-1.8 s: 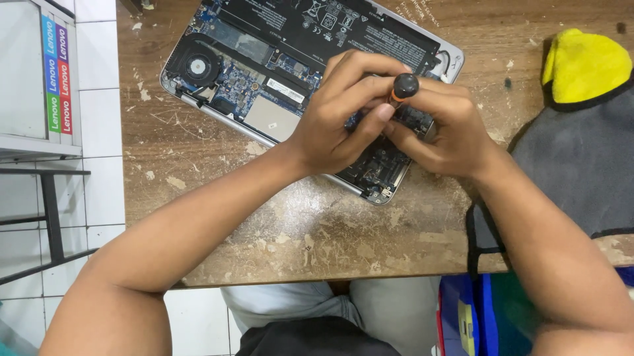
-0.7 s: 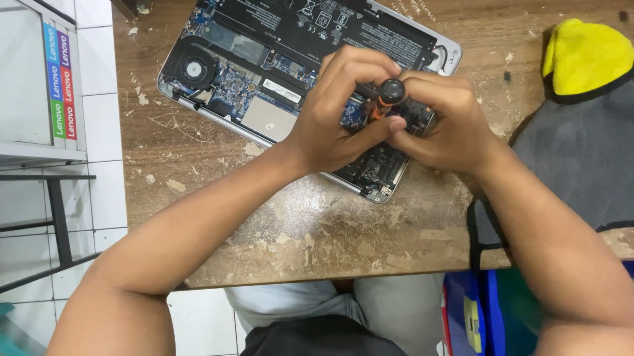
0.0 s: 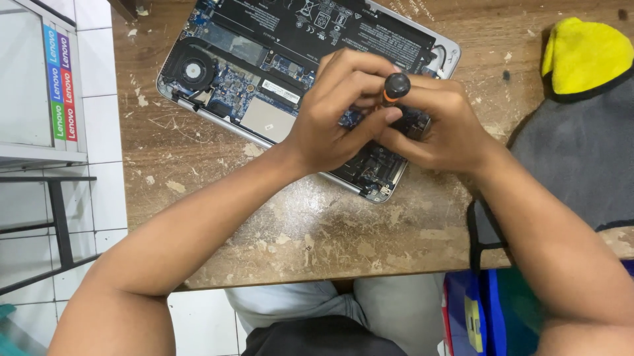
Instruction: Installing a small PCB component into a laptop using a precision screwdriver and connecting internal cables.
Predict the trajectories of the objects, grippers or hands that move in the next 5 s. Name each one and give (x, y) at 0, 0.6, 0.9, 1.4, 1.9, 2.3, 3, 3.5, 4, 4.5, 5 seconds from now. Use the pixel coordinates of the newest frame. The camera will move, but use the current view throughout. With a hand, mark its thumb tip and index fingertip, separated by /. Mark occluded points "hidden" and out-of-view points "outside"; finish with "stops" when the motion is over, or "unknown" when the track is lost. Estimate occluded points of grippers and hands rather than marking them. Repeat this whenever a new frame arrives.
orange and black precision screwdriver: (392, 94) (459, 49) (466, 47) (466, 45) (465, 44) (418, 55) (386, 83) stops
left hand: (395, 109)/(395, 90) (393, 107)/(391, 107) (409, 124)/(392, 125) (401, 119)/(392, 124) (392, 115)/(388, 125) (401, 118)/(389, 122) (379, 129)/(357, 114) (378, 125)/(361, 113) (380, 127)/(361, 114) (376, 121)/(361, 111) (374, 122)/(361, 110)
right hand: (373, 118)/(366, 101) (425, 66)/(434, 56) (442, 51)/(450, 50) (444, 50)/(449, 48) (440, 48)/(446, 47) (395, 82)/(403, 71) (382, 98)/(396, 78) stops

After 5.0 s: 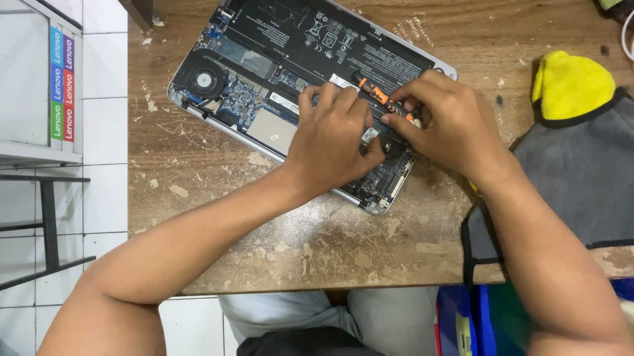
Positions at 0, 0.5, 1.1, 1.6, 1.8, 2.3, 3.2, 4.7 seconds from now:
small wireless PCB card with white label: (369, 135) (368, 140) hidden hidden hidden (364, 108) (378, 121) (377, 122)
small yellow-handled brush: (473, 185) (473, 185) (473, 185) (467, 148) (465, 149) (443, 111) (431, 117) (422, 113)
left hand: (375, 138)/(364, 126) (380, 136)/(367, 132) (378, 134)/(365, 129) (348, 131)/(355, 135) (361, 122)/(363, 123) (384, 109)/(384, 110) (385, 136)/(382, 92) (383, 136)/(387, 74)
right hand: (389, 116)/(396, 101) (388, 116)/(396, 101) (388, 119)/(394, 102) (449, 116)/(478, 104) (457, 124)/(462, 106) (437, 119)/(434, 100) (411, 133)/(410, 120) (413, 124)/(408, 118)

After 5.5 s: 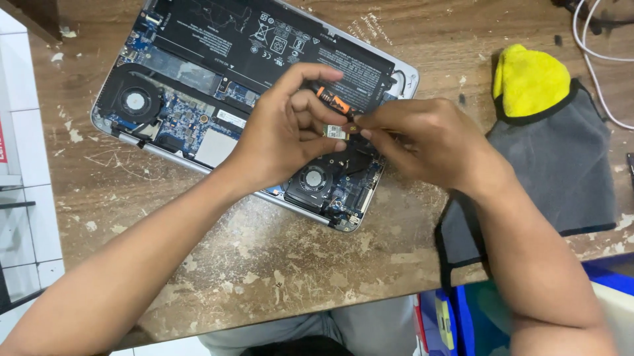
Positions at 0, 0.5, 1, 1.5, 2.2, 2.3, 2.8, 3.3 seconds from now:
small yellow-handled brush: (386, 133) (382, 130) (385, 128) (392, 120) (389, 135) (386, 139) (391, 136) (391, 121)
left hand: (345, 149)/(341, 79) (344, 146)/(340, 76) (344, 144)/(339, 74) (345, 146)/(340, 76) (345, 147)/(337, 68) (345, 148)/(338, 69) (347, 148)/(338, 69) (341, 122)/(340, 86)
right hand: (367, 133)/(363, 130) (370, 134)/(361, 124) (367, 132)/(362, 124) (373, 124)/(370, 115) (369, 144)/(362, 133) (362, 147)/(357, 140) (367, 143)/(365, 137) (368, 123)/(366, 109)

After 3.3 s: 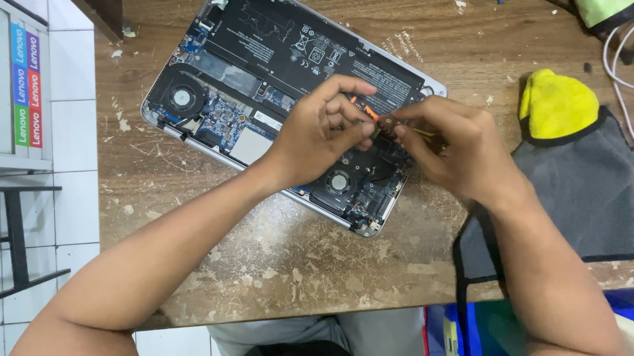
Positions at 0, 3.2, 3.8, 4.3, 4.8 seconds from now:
small wireless PCB card with white label: (369, 129) (374, 130) (378, 125) (374, 133) (371, 147)
small yellow-handled brush: (421, 132) (407, 153) (420, 150) (424, 119) (412, 141)
left hand: (372, 130)/(373, 96) (370, 136)/(380, 132) (369, 130)/(385, 113) (368, 144)/(367, 132) (373, 152)/(384, 145)
right hand: (397, 133)/(396, 119) (376, 40)/(394, 32) (422, 167)/(423, 137) (432, 129)/(426, 125) (392, 149)/(416, 143)

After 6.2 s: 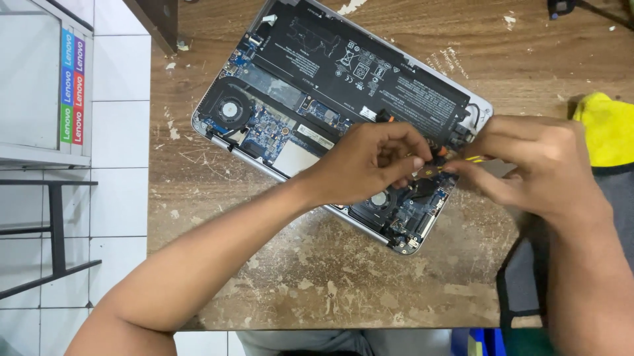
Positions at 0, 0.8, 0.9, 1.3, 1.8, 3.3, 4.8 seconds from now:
small wireless PCB card with white label: (416, 169) (419, 167) (419, 167) (418, 169) (416, 169) (416, 168) (404, 160)
small yellow-handled brush: (470, 160) (463, 165) (469, 159) (458, 169) (472, 158) (465, 162) (451, 139)

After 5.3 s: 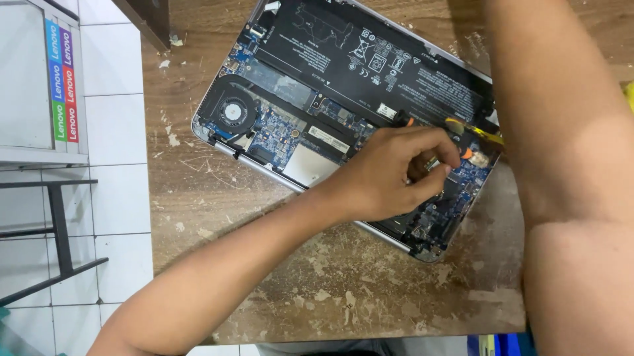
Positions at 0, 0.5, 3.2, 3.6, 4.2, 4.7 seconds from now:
small wireless PCB card with white label: (432, 163) (434, 156) (444, 141) (447, 140) (454, 143) (450, 146)
small yellow-handled brush: (484, 133) (484, 133) (484, 133) (504, 142) (530, 144) (509, 155)
left hand: (448, 171)/(454, 172) (451, 168)/(455, 163) (447, 150)/(474, 126) (455, 151)/(445, 138) (460, 154)/(449, 172) (459, 158)/(462, 166)

